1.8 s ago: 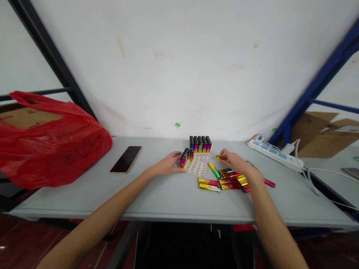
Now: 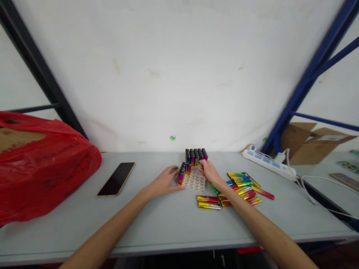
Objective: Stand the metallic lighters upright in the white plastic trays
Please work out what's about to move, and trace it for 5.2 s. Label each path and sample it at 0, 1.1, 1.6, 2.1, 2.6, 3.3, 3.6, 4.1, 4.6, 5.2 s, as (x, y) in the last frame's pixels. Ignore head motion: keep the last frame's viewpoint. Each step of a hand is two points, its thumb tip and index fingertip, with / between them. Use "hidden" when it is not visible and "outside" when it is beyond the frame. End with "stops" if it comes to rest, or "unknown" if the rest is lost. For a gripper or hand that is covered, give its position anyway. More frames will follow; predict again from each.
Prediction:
blue-gold metallic lighter: hidden hidden hidden hidden (222, 177) (205, 165) (204, 162) (203, 170) (197, 174) (190, 172)

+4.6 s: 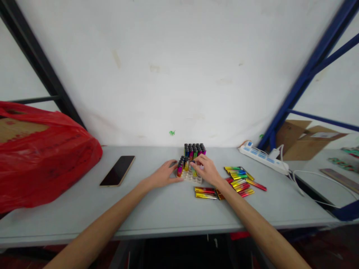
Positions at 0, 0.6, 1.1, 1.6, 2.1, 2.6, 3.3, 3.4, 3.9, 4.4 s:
blue-gold metallic lighter: (195, 167) (188, 166) (187, 166) (187, 166) (187, 166) (187, 166) (187, 166) (187, 166) hidden hidden
red-gold metallic lighter: (205, 190) (205, 190) (205, 190) (204, 185) (202, 158) (200, 156) (198, 161) (196, 162) (189, 168) (186, 168)
right hand: (190, 162)/(193, 165) (187, 164)/(190, 166) (191, 179)/(196, 180) (205, 188)/(205, 187) (198, 153)/(203, 159) (196, 154)/(199, 160) (191, 158)/(198, 166) (190, 159)/(195, 166) (187, 163)/(195, 171) (185, 172)/(191, 176)

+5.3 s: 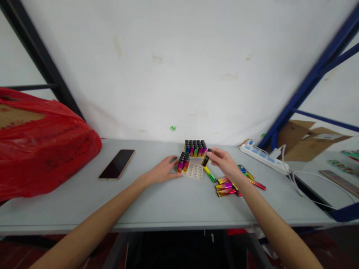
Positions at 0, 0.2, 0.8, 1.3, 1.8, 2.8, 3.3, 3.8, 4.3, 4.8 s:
silver-gold metallic lighter: (206, 158) (202, 152) (199, 161) (199, 161) (197, 161) (186, 168) stops
right hand: (206, 153)/(206, 155) (202, 143)/(200, 148) (192, 158)/(199, 167) (192, 158)/(198, 167) (192, 159)/(193, 164) (181, 168)/(185, 169) (224, 154)/(226, 150) (222, 161)/(222, 156) (224, 155)/(224, 151) (209, 150)/(205, 151)

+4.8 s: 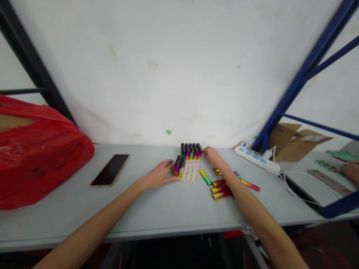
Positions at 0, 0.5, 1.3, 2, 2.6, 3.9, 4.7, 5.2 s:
silver-gold metallic lighter: (205, 152) (210, 152) (201, 157) (196, 163) (194, 166) (188, 164) stops
right hand: (205, 153)/(202, 154) (206, 151)/(207, 147) (195, 156)/(197, 159) (190, 159)/(200, 170) (191, 158)/(193, 166) (220, 166)/(212, 162) (205, 154)/(211, 160) (196, 156)/(201, 165)

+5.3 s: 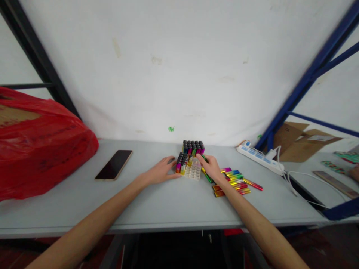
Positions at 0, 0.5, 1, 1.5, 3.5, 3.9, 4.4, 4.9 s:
green-gold metallic lighter: (204, 158) (201, 158) (194, 162) (191, 160) (190, 162) (190, 162) (190, 162) hidden
yellow-green metallic lighter: (207, 176) hidden hidden hidden hidden (204, 160) (196, 166) (190, 165)
right hand: (196, 154)/(203, 165) (195, 156)/(198, 163) (191, 159)/(196, 166) (187, 163)/(192, 165) unknown

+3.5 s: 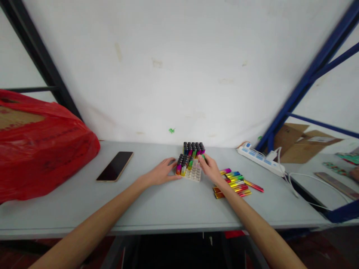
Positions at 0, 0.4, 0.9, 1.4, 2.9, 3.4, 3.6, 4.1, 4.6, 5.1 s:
yellow-green metallic lighter: hidden (205, 161) (196, 167) (191, 166) stops
magenta-gold metallic lighter: hidden hidden hidden hidden (213, 164) (213, 159) (217, 153) (205, 154) (204, 161) (198, 164)

